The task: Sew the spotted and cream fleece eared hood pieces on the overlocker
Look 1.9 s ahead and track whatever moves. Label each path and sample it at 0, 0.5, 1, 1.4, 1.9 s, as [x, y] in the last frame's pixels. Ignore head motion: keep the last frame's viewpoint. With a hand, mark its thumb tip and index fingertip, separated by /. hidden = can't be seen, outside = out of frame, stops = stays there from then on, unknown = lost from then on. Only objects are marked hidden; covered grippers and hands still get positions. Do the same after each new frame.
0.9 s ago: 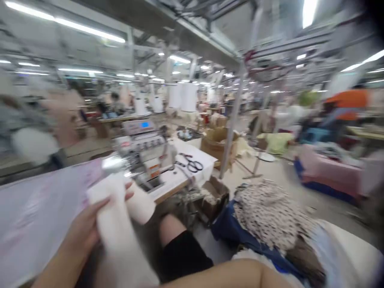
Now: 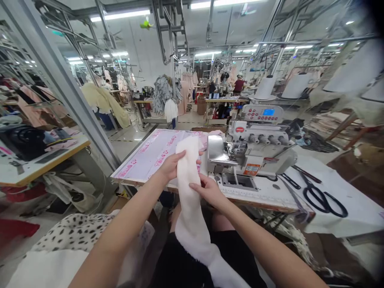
cream fleece hood lining: [192, 212] [213, 201] [210, 191] [218, 186] [214, 187]
left hand: [187, 151]/[198, 152] [202, 136]/[204, 137] [213, 143]/[214, 136] [225, 144]/[225, 138] [212, 153]/[219, 149]
right hand: [193, 183]/[191, 178] [217, 181]/[211, 182] [217, 207]/[211, 201] [232, 175]/[233, 166] [226, 180]/[228, 184]

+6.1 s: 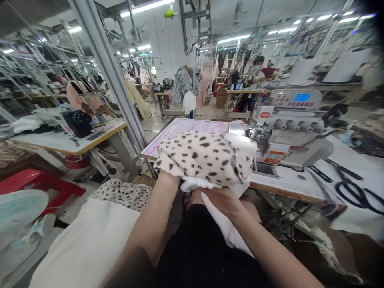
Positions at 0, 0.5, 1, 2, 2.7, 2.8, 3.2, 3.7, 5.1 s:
spotted fleece hood piece with ears: [204, 158] [167, 183] [185, 199] [192, 212] [194, 208] [194, 208] [195, 202] [206, 188] [207, 193]
right hand: [210, 184]/[206, 178] [201, 204]/[204, 188] [199, 203]/[196, 194] [209, 220]/[208, 207] [213, 209]/[214, 200] [213, 210]/[215, 200] [222, 203]/[220, 195] [234, 194]/[234, 186] [245, 196]/[232, 192]

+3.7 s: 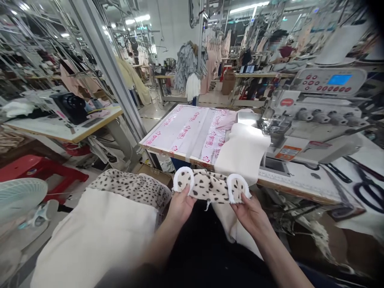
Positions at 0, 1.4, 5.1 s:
cream fleece hood lining: [239, 158] [239, 158] [256, 161]
spotted fleece hood piece with ears: [210, 186] [211, 190] [245, 154]
left hand: [189, 185]/[187, 174] [195, 190]/[190, 175] [271, 123]/[260, 132]
right hand: [242, 193]/[241, 184] [255, 195]/[239, 190] unknown

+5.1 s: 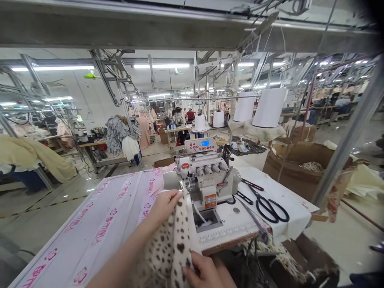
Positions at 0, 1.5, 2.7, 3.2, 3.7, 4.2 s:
cream fleece hood lining: [192, 232] outside outside outside outside outside
spotted fleece hood piece with ears: [171, 244] [176, 251] [180, 260] [180, 262] [181, 257] [181, 247]
left hand: [181, 194]/[178, 204] [185, 200]/[185, 202] [187, 197]/[185, 199] [183, 196]/[183, 194] [181, 193]/[182, 192] [178, 198]/[177, 203]

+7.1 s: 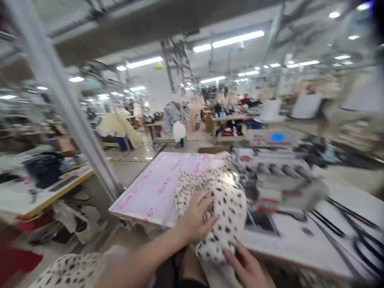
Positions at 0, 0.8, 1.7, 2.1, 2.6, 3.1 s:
cream fleece hood lining: [216, 274] [241, 247] [247, 264] [249, 272] [250, 271] [252, 270]
spotted fleece hood piece with ears: [216, 208] [214, 203] [218, 229] [219, 235] [222, 230] [223, 231]
left hand: [215, 220]/[215, 202] [216, 255]/[217, 242] outside outside outside outside
right hand: [227, 252]/[223, 243] [231, 273]/[227, 258] outside outside outside outside

